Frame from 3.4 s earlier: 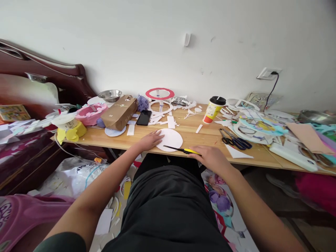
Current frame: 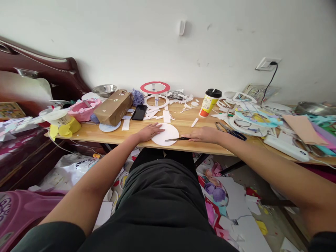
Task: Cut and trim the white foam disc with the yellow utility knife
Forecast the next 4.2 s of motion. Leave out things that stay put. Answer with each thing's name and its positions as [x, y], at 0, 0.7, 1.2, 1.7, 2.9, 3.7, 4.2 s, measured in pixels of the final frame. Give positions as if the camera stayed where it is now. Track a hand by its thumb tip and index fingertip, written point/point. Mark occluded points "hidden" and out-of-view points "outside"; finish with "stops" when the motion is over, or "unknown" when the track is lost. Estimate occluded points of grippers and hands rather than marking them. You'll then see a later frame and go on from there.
yellow and black utility knife: [184, 139] [213, 120] [190, 151] [188, 155] [183, 170] [177, 126] [182, 124]
left hand: [160, 132]/[165, 130] [160, 132]/[165, 130] [167, 143]/[171, 138] [172, 150]/[175, 142] [168, 151]/[174, 143] [165, 150]/[168, 151] [129, 163]/[131, 152]
right hand: [191, 141]/[183, 137] [219, 124]/[213, 118] [196, 159]/[192, 148] [195, 164]/[190, 153] [186, 167]/[181, 161] [178, 132]/[180, 132] [180, 128]/[181, 129]

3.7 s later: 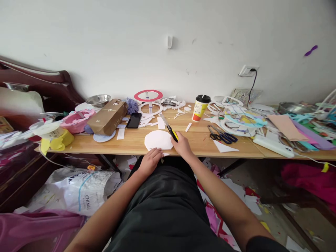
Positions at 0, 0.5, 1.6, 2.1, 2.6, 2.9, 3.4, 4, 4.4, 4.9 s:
white foam disc: [159, 140] [159, 140] [157, 138] [160, 130] [161, 132] [162, 133] [162, 134] [164, 145] [158, 141] [160, 141]
yellow and black utility knife: [172, 132] [176, 131] [177, 128] [182, 126] [182, 127] [182, 127] [182, 128] [174, 129] [182, 146] [176, 151]
left hand: [162, 158]/[164, 158] [125, 173]/[127, 162] [148, 135]/[145, 132] [150, 130]/[149, 127] [151, 132]/[151, 128] [151, 132]/[152, 128] [153, 132]/[152, 129] [164, 141]/[162, 136] [160, 138]/[158, 137] [162, 137]/[160, 137]
right hand: [172, 138]/[175, 138] [174, 134]/[175, 135] [173, 135]/[173, 132] [177, 132]/[177, 130] [177, 132]/[178, 130] [179, 131]/[178, 130] [177, 133]/[177, 132] [169, 138]/[169, 134] [183, 153]/[182, 142] [179, 160]/[176, 147]

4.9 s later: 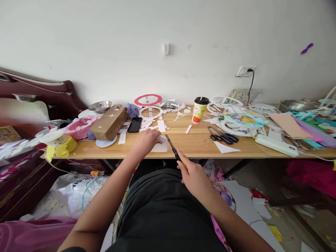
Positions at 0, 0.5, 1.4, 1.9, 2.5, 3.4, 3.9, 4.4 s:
white foam disc: [160, 144] [160, 144] [160, 145] [160, 144] [157, 134] [167, 141] [165, 155] [165, 159]
yellow and black utility knife: [176, 153] [176, 153] [175, 155] [174, 162] [172, 158] [168, 150] [176, 149] [178, 155]
left hand: [162, 140]/[160, 140] [163, 141]/[160, 141] [163, 141]/[160, 140] [161, 141]/[159, 140] [148, 128]/[147, 126] [157, 140]/[156, 140] [162, 150]/[162, 148] [167, 156]/[165, 138]
right hand: [180, 162]/[176, 150] [179, 160]/[176, 149] [180, 165]/[177, 152] [177, 170]/[175, 160] unknown

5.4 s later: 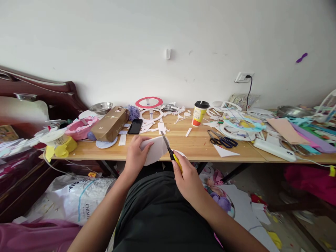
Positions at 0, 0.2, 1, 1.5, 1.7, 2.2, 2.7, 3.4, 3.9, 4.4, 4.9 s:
white foam disc: [155, 150] [155, 150] [158, 147] [154, 139] [151, 135] [165, 153] [165, 160] [158, 142] stops
yellow and black utility knife: [172, 154] [172, 154] [172, 154] [167, 165] [173, 159] [188, 146] [179, 149] [169, 151] stops
left hand: [151, 142]/[151, 140] [152, 143]/[151, 141] [155, 144]/[155, 143] [151, 137]/[148, 136] [141, 133]/[138, 134] [158, 158]/[155, 153] [161, 152]/[163, 144] [157, 136]/[156, 140] stops
right hand: [175, 163]/[172, 152] [175, 163]/[173, 152] [174, 162]/[172, 150] [170, 169]/[168, 163] [172, 163]/[171, 157] [180, 150]/[185, 145] [176, 153]/[178, 146] [170, 156]/[168, 147] stops

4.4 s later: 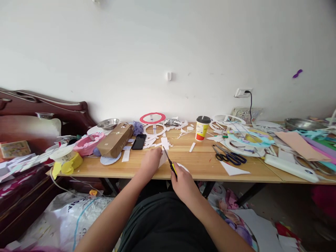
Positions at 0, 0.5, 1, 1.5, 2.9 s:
white foam disc: [162, 159] [162, 157] [161, 157] [161, 157] [147, 159]
yellow and black utility knife: [172, 166] [172, 166] [172, 166] [171, 165] [194, 200]
left hand: [161, 153]/[160, 156] [161, 152]/[160, 155] [161, 151]/[161, 154] [162, 152]/[161, 155] [171, 171]/[174, 164]
right hand: [173, 172]/[172, 162] [174, 174]/[173, 163] [174, 173]/[173, 163] [172, 172]/[170, 165] [191, 202]/[186, 191]

